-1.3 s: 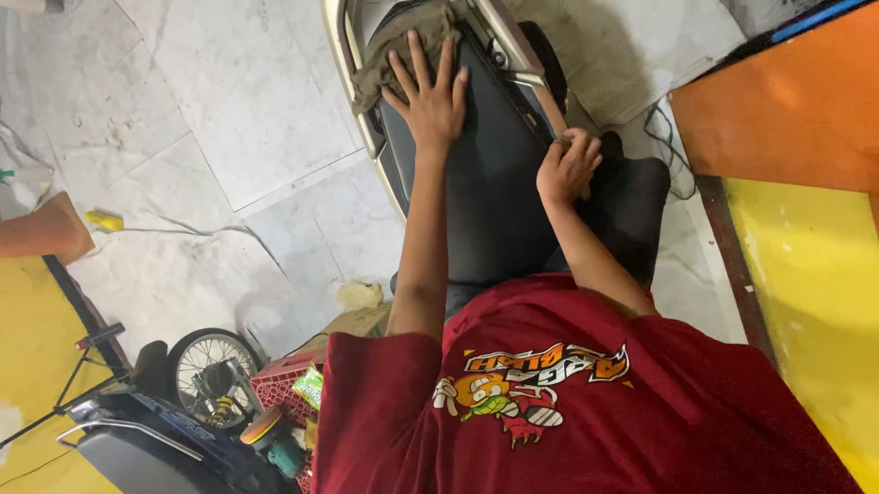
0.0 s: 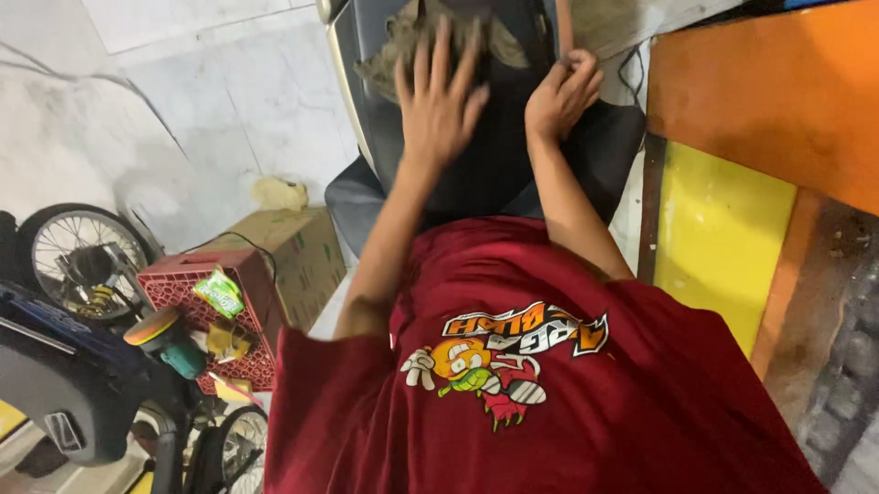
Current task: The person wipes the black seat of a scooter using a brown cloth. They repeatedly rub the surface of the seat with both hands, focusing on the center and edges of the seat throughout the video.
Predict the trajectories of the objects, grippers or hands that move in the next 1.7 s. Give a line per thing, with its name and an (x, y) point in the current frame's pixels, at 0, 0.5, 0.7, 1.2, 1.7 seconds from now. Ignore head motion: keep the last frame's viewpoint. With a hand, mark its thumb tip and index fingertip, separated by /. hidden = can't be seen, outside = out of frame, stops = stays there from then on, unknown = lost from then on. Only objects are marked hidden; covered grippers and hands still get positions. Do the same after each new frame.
brown cloth: (437, 49) (456, 78) (463, 84) (455, 37) hidden
left hand: (483, 91)/(468, 45) (487, 86)/(475, 48) (495, 90)/(475, 41) (488, 50)/outside unknown
right hand: (567, 61)/(571, 58) (574, 66)/(580, 60) (572, 68)/(579, 62) (573, 70)/(580, 65) (566, 42)/(565, 10)

